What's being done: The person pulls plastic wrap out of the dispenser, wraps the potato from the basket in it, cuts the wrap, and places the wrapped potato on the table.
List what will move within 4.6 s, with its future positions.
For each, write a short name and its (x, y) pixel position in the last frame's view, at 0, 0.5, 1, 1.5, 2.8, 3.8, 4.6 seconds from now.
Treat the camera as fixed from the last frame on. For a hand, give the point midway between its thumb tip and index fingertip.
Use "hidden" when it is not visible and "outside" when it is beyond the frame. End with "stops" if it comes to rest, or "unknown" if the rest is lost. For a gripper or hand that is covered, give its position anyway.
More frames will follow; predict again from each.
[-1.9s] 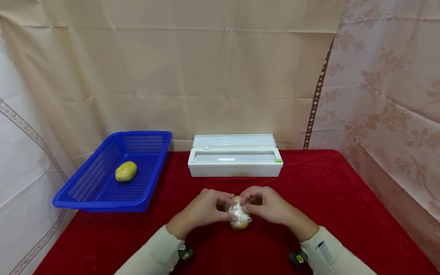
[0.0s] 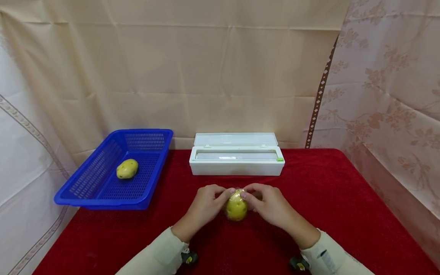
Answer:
plastic-wrapped yellow potato: (236, 206) (239, 207) (241, 210) (241, 209) (282, 183) (302, 166) (303, 165)
left hand: (234, 193) (234, 196) (236, 205) (238, 203) (269, 185) (298, 171) (300, 169)
right hand: (240, 195) (243, 200) (245, 202) (246, 202) (289, 180) (310, 164) (310, 163)

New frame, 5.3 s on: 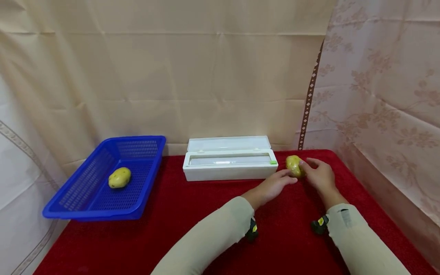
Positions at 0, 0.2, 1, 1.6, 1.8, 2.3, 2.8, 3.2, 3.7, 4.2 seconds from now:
left hand: (295, 175) (291, 177) (215, 157) (196, 159) (196, 161) (198, 163) (197, 160) (200, 160) (200, 157) (199, 154)
right hand: (305, 159) (307, 153) (280, 147) (266, 156) (264, 158) (261, 162) (261, 161) (260, 155) (260, 152) (264, 152)

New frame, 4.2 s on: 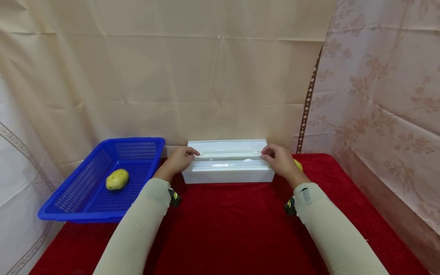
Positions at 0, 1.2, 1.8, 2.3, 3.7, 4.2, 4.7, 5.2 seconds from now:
clear plastic wrap sheet: (230, 159) (229, 158) (229, 154) (229, 150) (231, 138) (231, 134) stops
left hand: (197, 156) (194, 154) (191, 149) (189, 141) (181, 119) (179, 111) (176, 105) (170, 107)
right hand: (262, 155) (266, 152) (271, 146) (274, 138) (285, 115) (290, 107) (296, 101) (301, 103)

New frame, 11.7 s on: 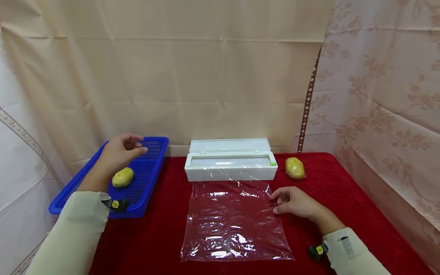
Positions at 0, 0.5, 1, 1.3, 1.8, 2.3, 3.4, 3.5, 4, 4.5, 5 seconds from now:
bare yellow potato: (123, 177) (123, 177) (123, 177) (124, 177) (124, 177) (125, 170) (133, 151) (136, 151) (152, 152) (181, 161) (207, 178)
left hand: (147, 145) (132, 148) (124, 159) (125, 170) (124, 174) (125, 167) (133, 147) (135, 148) (150, 152) (178, 160) (205, 178)

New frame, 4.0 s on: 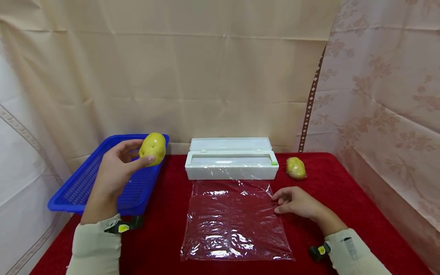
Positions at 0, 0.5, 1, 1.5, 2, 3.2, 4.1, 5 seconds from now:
bare yellow potato: (153, 149) (181, 159) (208, 176) (227, 200) (234, 216) (235, 225) stops
left hand: (150, 149) (178, 158) (205, 176) (225, 198) (232, 213) (233, 221) (232, 220) (200, 261)
right hand: (274, 205) (273, 205) (274, 204) (274, 204) (274, 204) (274, 204) (274, 205) (272, 260)

